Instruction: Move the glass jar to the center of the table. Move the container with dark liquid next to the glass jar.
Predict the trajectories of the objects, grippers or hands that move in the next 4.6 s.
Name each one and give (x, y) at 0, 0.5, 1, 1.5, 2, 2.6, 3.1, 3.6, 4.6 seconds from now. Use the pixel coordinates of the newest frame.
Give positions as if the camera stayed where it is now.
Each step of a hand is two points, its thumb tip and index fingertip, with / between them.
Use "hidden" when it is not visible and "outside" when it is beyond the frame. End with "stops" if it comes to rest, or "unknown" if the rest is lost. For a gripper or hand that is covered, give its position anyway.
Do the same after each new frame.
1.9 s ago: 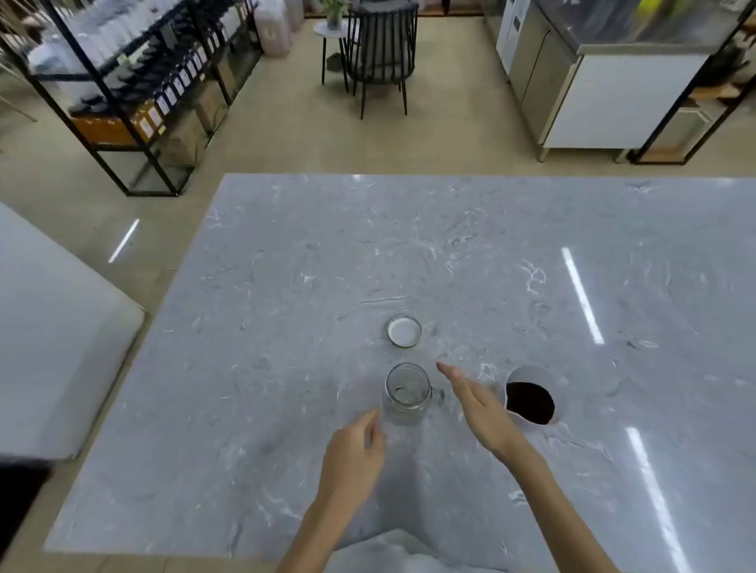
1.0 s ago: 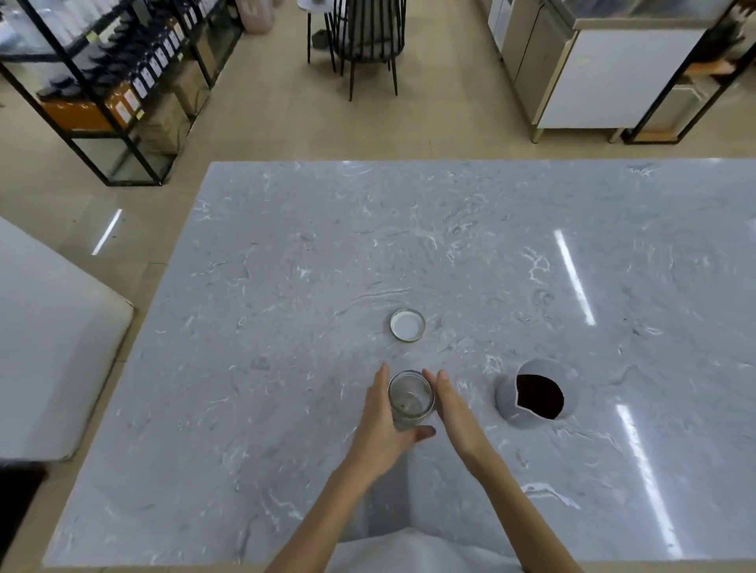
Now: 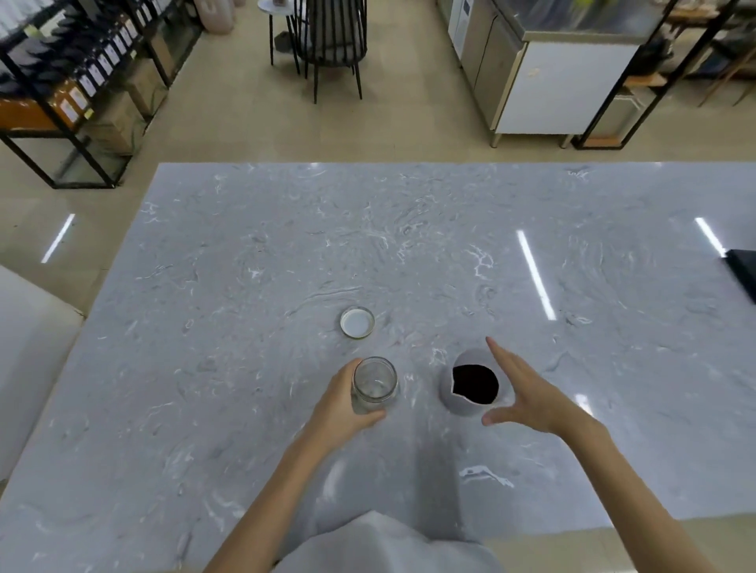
translucent plastic beaker: (475, 383) (478, 371) (485, 360) (484, 368) (477, 381) (474, 379) (464, 373) (459, 374) (503, 350)
right hand: (476, 420)/(489, 337) (467, 396)/(483, 341) (472, 386)/(491, 331) (473, 388)/(493, 334) (478, 416)/(519, 342) (461, 413)/(507, 354) (443, 402)/(485, 340) (444, 399)/(474, 349) (483, 370)/(510, 326)

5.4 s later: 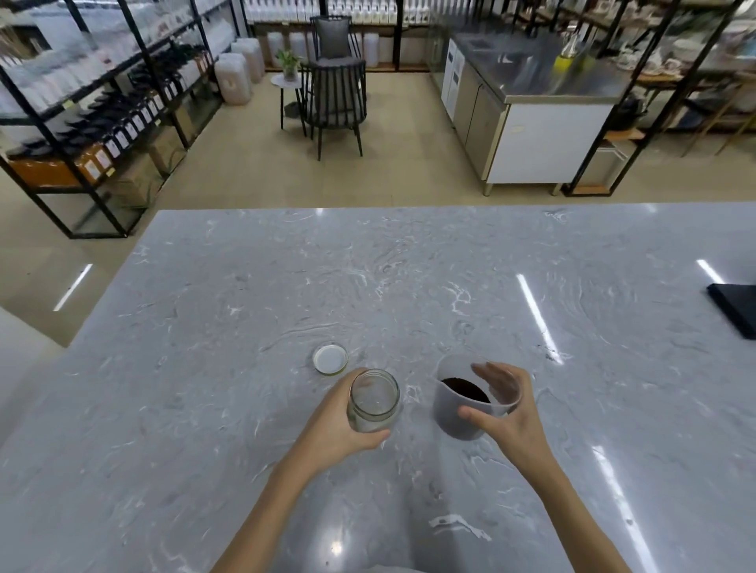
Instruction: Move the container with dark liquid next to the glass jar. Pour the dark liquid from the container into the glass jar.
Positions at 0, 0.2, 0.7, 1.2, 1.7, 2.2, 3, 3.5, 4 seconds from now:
glass jar with handle: (374, 399) (391, 397) (433, 337) (478, 262) (448, 277) (457, 298) (472, 290) (478, 278) (472, 273)
translucent plastic beaker: (471, 397) (471, 399) (518, 287) (564, 186) (549, 274) (532, 252) (540, 239) (523, 219) (504, 213)
left hand: (390, 431)/(378, 374) (409, 434)/(394, 369) (459, 369)/(443, 301) (501, 295)/(478, 226) (477, 302)/(442, 244) (478, 328)/(453, 267) (491, 321)/(462, 261) (495, 306)/(460, 255) (490, 298)/(453, 252)
right hand: (458, 413)/(485, 367) (459, 418)/(480, 361) (511, 320)/(509, 239) (555, 253)/(545, 137) (556, 310)/(539, 188) (519, 299)/(540, 209) (533, 281)/(517, 202) (527, 258)/(494, 190) (511, 255)/(475, 192)

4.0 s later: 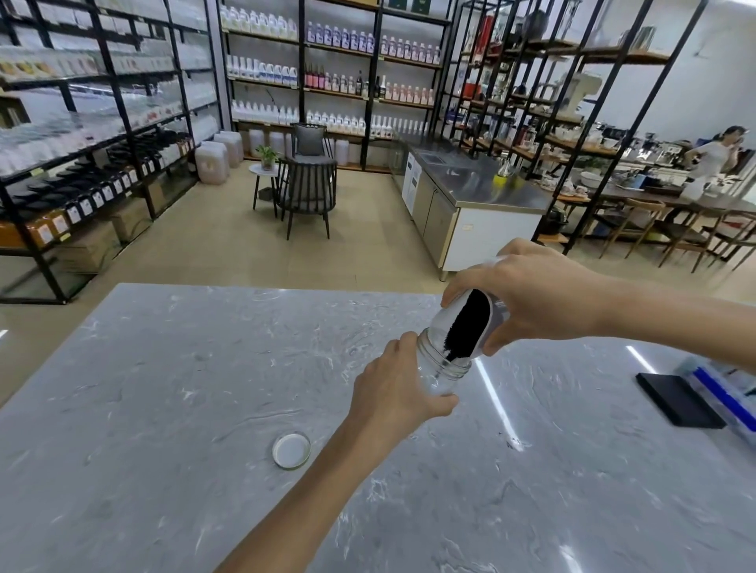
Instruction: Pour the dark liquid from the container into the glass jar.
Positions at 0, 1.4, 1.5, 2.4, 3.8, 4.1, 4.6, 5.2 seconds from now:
glass jar with handle: (439, 366) (445, 372) (446, 373) (449, 373) (458, 371) (459, 371) (457, 369) (449, 367)
left hand: (457, 391)/(422, 346) (465, 396)/(426, 350) (465, 396)/(427, 351) (469, 396)/(429, 352) (481, 393)/(439, 354) (482, 391)/(439, 350) (480, 389)/(438, 349) (469, 387)/(428, 350)
right hand: (474, 355)/(443, 299) (482, 359)/(441, 307) (484, 359)/(442, 305) (488, 354)/(441, 307) (493, 346)/(441, 300) (497, 347)/(441, 302) (491, 344)/(436, 303) (481, 342)/(429, 297)

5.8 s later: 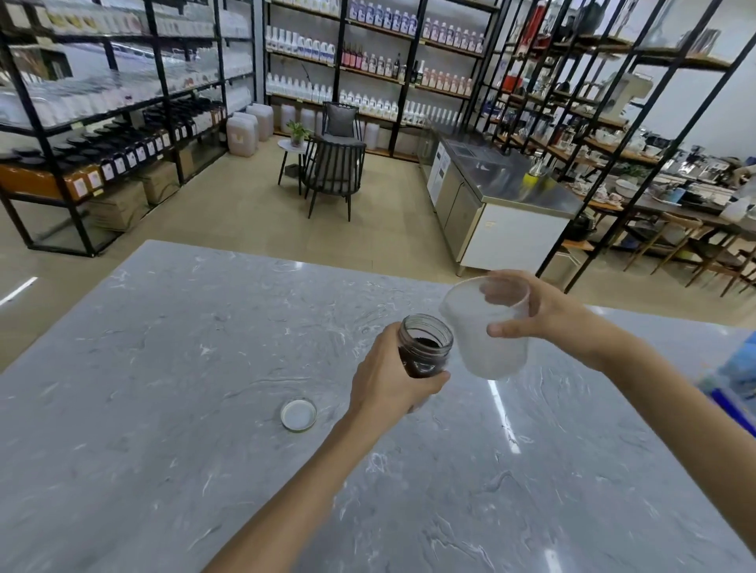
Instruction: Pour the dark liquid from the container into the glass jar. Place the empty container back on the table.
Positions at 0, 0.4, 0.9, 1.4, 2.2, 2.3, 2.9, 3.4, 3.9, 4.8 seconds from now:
glass jar with handle: (423, 352) (401, 344) (399, 348) (303, 480) (291, 507) (291, 507) (291, 507) (291, 507) (305, 485) (285, 483)
translucent plastic beaker: (487, 326) (466, 307) (429, 300) (409, 473) (391, 500) (392, 499) (397, 500) (383, 489) (407, 458) (407, 464)
left hand: (452, 371)/(415, 329) (425, 366)/(391, 319) (423, 367)/(389, 326) (327, 510)/(313, 448) (309, 554)/(269, 449) (333, 545)/(308, 450) (397, 547)/(382, 464) (310, 542)/(277, 457) (318, 534)/(313, 452) (300, 519)/(292, 454)
right hand: (485, 335)/(483, 278) (460, 328)/(466, 261) (441, 342)/(402, 270) (397, 506)/(417, 442) (373, 536)/(415, 460) (372, 540)/(413, 461) (398, 559)/(417, 480) (365, 535)/(401, 459) (378, 489)/(407, 419) (320, 521)/(303, 460)

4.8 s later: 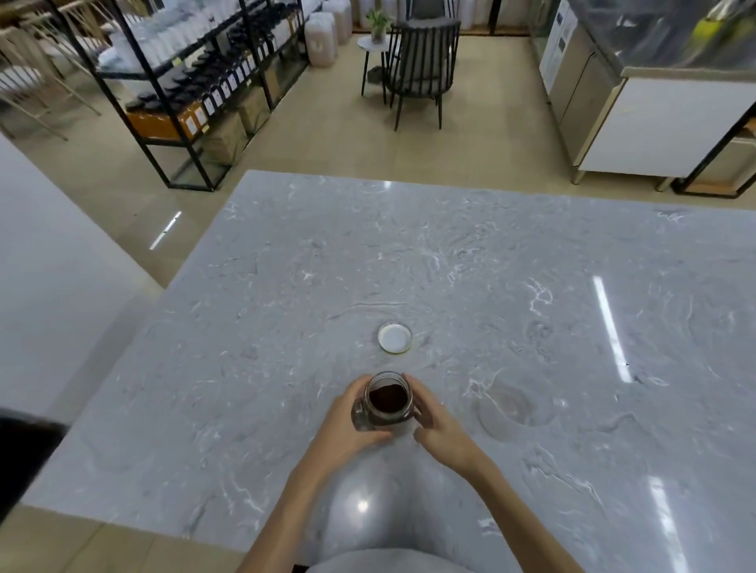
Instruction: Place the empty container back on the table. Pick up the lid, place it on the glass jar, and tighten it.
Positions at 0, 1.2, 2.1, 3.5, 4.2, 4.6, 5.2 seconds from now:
glass jar with handle: (386, 402) (406, 409) (395, 418) (391, 416) (395, 418) (400, 416) (381, 425)
gold jar lid with white inside: (395, 338) (455, 372) (406, 403) (406, 403) (406, 402) (408, 402) (402, 411)
left hand: (401, 434)/(391, 377) (408, 446)/(404, 384) (412, 443)/(401, 378) (417, 443)/(407, 384) (417, 442)/(406, 383) (414, 442)/(403, 382) (406, 437)/(411, 404)
right hand: (419, 437)/(401, 382) (474, 366)/(445, 361) (397, 430)/(386, 375) (382, 422)/(396, 361) (392, 423)/(407, 362) (395, 405)/(416, 354) (387, 415)/(386, 407)

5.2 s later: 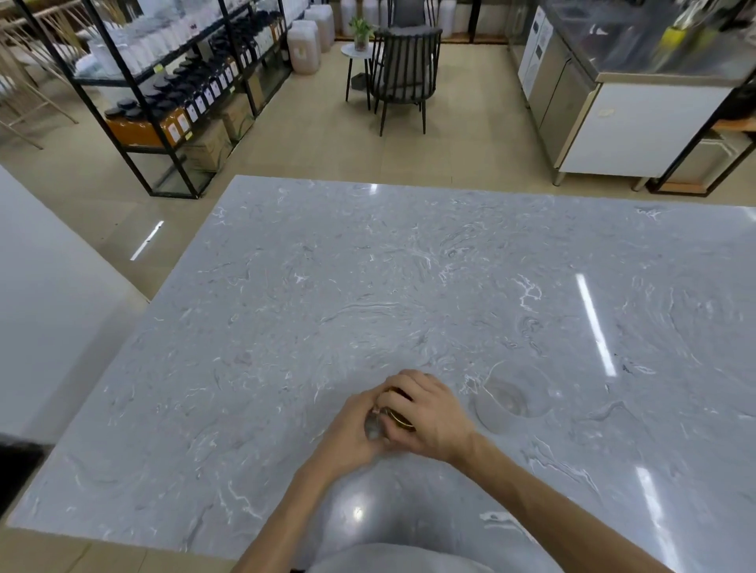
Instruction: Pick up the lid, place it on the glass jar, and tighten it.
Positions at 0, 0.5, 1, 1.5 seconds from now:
glass jar with handle: (379, 424) (393, 427) (409, 421) (420, 381)
gold jar lid with white inside: (399, 409) (393, 398) (405, 399) (412, 362)
left hand: (404, 434)/(408, 401) (410, 423)/(364, 375) (397, 436)/(416, 390) (411, 384)/(417, 336)
right hand: (385, 413)/(384, 405) (375, 397)/(380, 369) (497, 408)/(509, 362) (492, 391)/(509, 341)

